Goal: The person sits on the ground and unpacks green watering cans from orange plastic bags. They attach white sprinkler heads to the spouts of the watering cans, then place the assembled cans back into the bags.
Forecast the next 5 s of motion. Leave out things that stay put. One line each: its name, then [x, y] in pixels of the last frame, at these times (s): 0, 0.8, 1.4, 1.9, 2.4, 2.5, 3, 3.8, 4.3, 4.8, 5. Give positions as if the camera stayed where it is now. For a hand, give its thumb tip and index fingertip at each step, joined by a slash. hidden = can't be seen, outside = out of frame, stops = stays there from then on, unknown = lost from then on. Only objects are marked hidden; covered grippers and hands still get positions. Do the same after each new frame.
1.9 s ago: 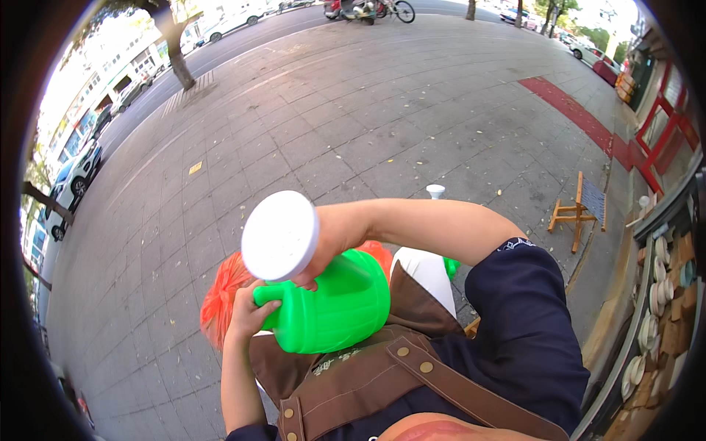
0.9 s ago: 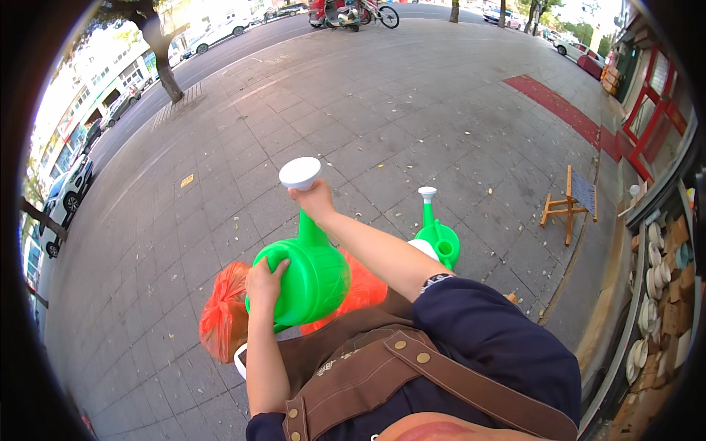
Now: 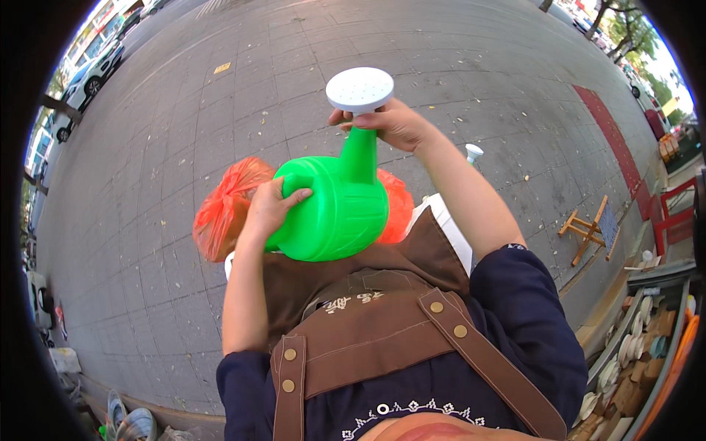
green watering can: [329, 207] [327, 208] [326, 215] [333, 206] [340, 155] [349, 153] [407, 142] [408, 146] [396, 150] [361, 166] [365, 188]
white sprinkler head: [360, 90] [372, 95] [374, 98] [390, 105] [290, 45] [315, 47] hidden hidden hidden [337, 74] [315, 82]
orange plastic bag: [395, 207] [395, 207] [395, 207] [395, 207] [395, 207] [395, 207] [395, 207] [353, 205] [300, 124] [306, 93] [321, 100]
left hand: [309, 189]/[300, 185] [325, 181]/[307, 182] [307, 189]/[301, 181] [323, 187]/[302, 183] [329, 134]/[332, 134] [351, 132]/[355, 129] [311, 203]/[307, 194] [334, 231]/[334, 224] [246, 98]/[251, 94] [258, 118]/[246, 129] [261, 100]/[261, 101]
right hand: [355, 121]/[344, 108] [351, 112]/[355, 105] [351, 135]/[355, 136] [364, 125]/[364, 124] [346, 175]/[348, 156] [362, 163]/[360, 145] [433, 131]/[430, 123] [441, 135]/[439, 133] [434, 116]/[431, 115] [398, 140]/[390, 140] [408, 156]/[393, 153]

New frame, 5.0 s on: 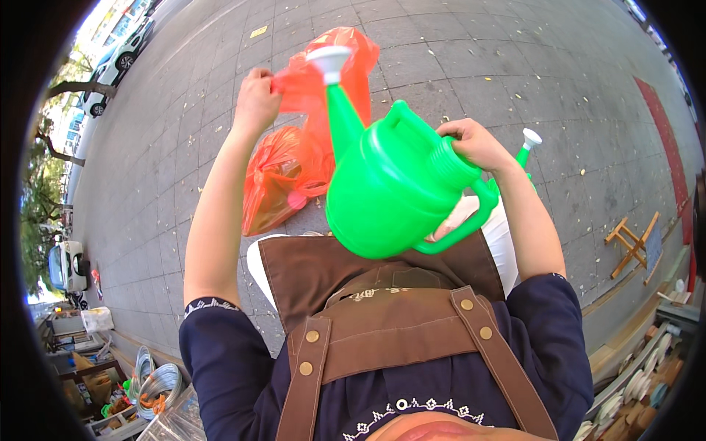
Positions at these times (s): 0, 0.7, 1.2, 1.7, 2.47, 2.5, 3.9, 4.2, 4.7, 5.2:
green watering can: [395, 187] [375, 144] [386, 123] [412, 133] [382, 174] stops
white sprinkler head: [330, 61] [397, 40] hidden hidden [370, 112] [370, 112] [370, 112] [370, 112] hidden hidden
green watering can with white head: [523, 168] [523, 168] [523, 168] [523, 168] [523, 168] [523, 168] [401, 165] [409, 197] [352, 110] [427, 131]
orange plastic bag: [325, 94] [359, 69] [386, 69] [461, 133] [419, 124] [418, 124] [328, 172] [334, 172] [349, 190] [334, 170]
left hand: [272, 83]/[273, 83] [303, 105]/[285, 119] [285, 146]/[291, 154] [380, 144]/[416, 146] [330, 159]/[337, 160] [327, 160]/[334, 161] [316, 164]/[314, 156] [345, 167]/[342, 156] [327, 181]/[337, 174] [309, 166]/[306, 158]
right hand: [449, 150]/[432, 145] [430, 118]/[424, 117] [439, 119]/[433, 120] [394, 142]/[399, 137] [463, 119]/[457, 112] [485, 121]/[481, 114] [495, 140]/[495, 147] [490, 144]/[493, 159] [424, 147]/[422, 138] [494, 145]/[484, 135]

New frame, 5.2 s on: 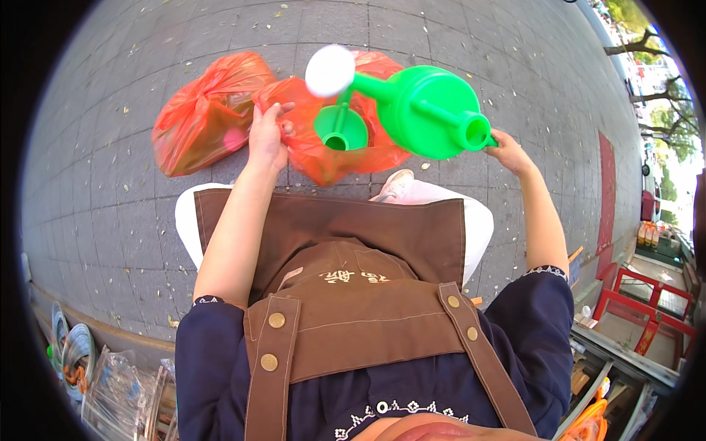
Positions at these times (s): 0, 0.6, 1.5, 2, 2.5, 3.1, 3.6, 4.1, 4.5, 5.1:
green watering can: [341, 128] hidden hidden hidden hidden [360, 112] [278, 117] hidden hidden hidden
green watering can with white head: [430, 112] [403, 108] [389, 124] [429, 115] [421, 149] [422, 121] [368, 183] hidden hidden hidden
orange plastic bag: [336, 127] [333, 116] [342, 116] [381, 117] [379, 125] [397, 117] [320, 151] [153, 250] [122, 276] [142, 305]
left hand: [280, 107]/[276, 96] [370, 163]/[358, 134] [343, 189]/[336, 157] [401, 172]/[387, 148] [387, 190]/[384, 160] [281, 83]/[291, 84] outside unknown
right hand: [481, 149]/[473, 135] [460, 90]/[448, 91] [463, 72]/[460, 69] [457, 123]/[457, 119] [427, 121]/[435, 112] [527, 119]/[522, 116] outside [425, 87]/[420, 77] [401, 133]/[395, 129] [378, 156]/[374, 152]

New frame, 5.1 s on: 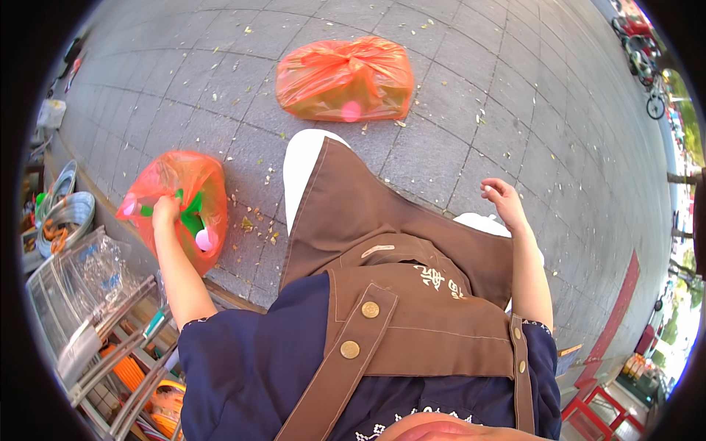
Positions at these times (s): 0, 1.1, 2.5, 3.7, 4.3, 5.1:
orange plastic bag: [180, 207] [192, 176] stops
orange plastic bag: [345, 80] [413, 85] [441, 149] [472, 139] [453, 137] [453, 137]
left hand: [178, 198]/[170, 201] [419, 86]/[412, 86] [437, 165]/[428, 158] [423, 88]/[428, 86] [452, 134]/[461, 132] [419, 123]/[417, 103]
right hand: [486, 188]/[482, 184] [442, 139]/[443, 127] [453, 157]/[454, 160] [538, 165]/[535, 165] [450, 183]/[445, 181] [490, 145]/[486, 149]

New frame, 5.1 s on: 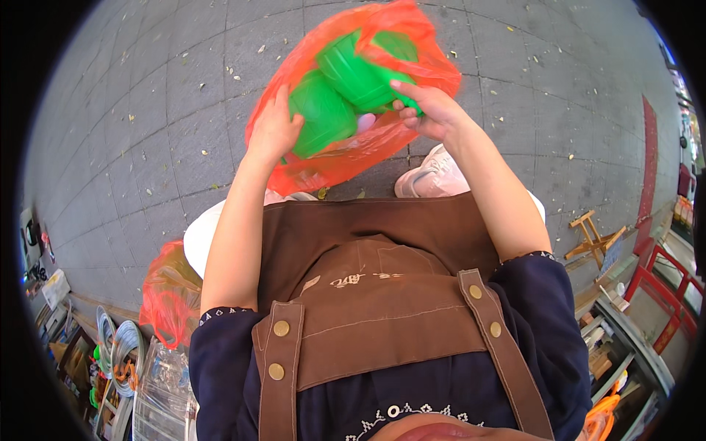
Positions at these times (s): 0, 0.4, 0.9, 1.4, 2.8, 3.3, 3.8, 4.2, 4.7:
orange plastic bag: [347, 99] [323, 144] [321, 85] [333, 87] [305, 105] [297, 110] [267, 86] [300, 115] [323, 115]
green watering can: [370, 68] [346, 103] [546, 29] [445, 70] [438, 73] stops
green watering can: [320, 112] [320, 112] [320, 112] [320, 112] [300, 122] [290, 130] [306, 127] [368, 80] [393, 48]
left hand: [297, 114]/[284, 90] [227, 63]/[243, 52] [307, 137]/[299, 120] [349, 163]/[350, 144] [307, 127]/[310, 106] [281, 121]/[270, 109] [214, 43]/[222, 32] [270, 97]/[260, 92] [311, 102]/[308, 90]
right hand: [395, 86]/[396, 91] [513, 173]/[470, 158] [569, 130]/[571, 107] [460, 111]/[469, 99] [344, 109]/[341, 104] [318, 134]/[318, 129] [329, 146]/[319, 131] [453, 89]/[454, 82] [461, 75]/[464, 70]

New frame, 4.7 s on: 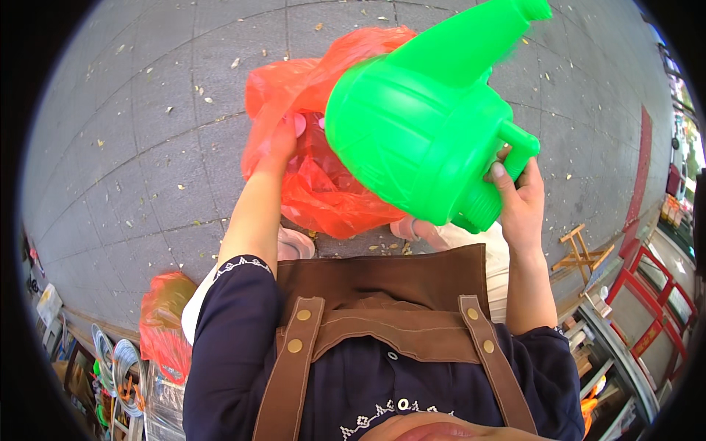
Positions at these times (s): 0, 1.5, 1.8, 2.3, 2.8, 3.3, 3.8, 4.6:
orange plastic bag: [309, 138] [262, 377] stops
green watering can: [419, 138] outside outside outside outside outside outside outside
white sprinkler head: hidden [336, 405] [314, 381] outside hidden hidden hidden hidden
left hand: [295, 129]/[292, 115] [336, 404]/[325, 398] [330, 391]/[325, 372] unknown
right hand: [495, 164]/[498, 152] [441, 436]/[460, 421] [450, 423]/[468, 406] outside/[463, 439] outside outside outside [570, 332]/[551, 310]

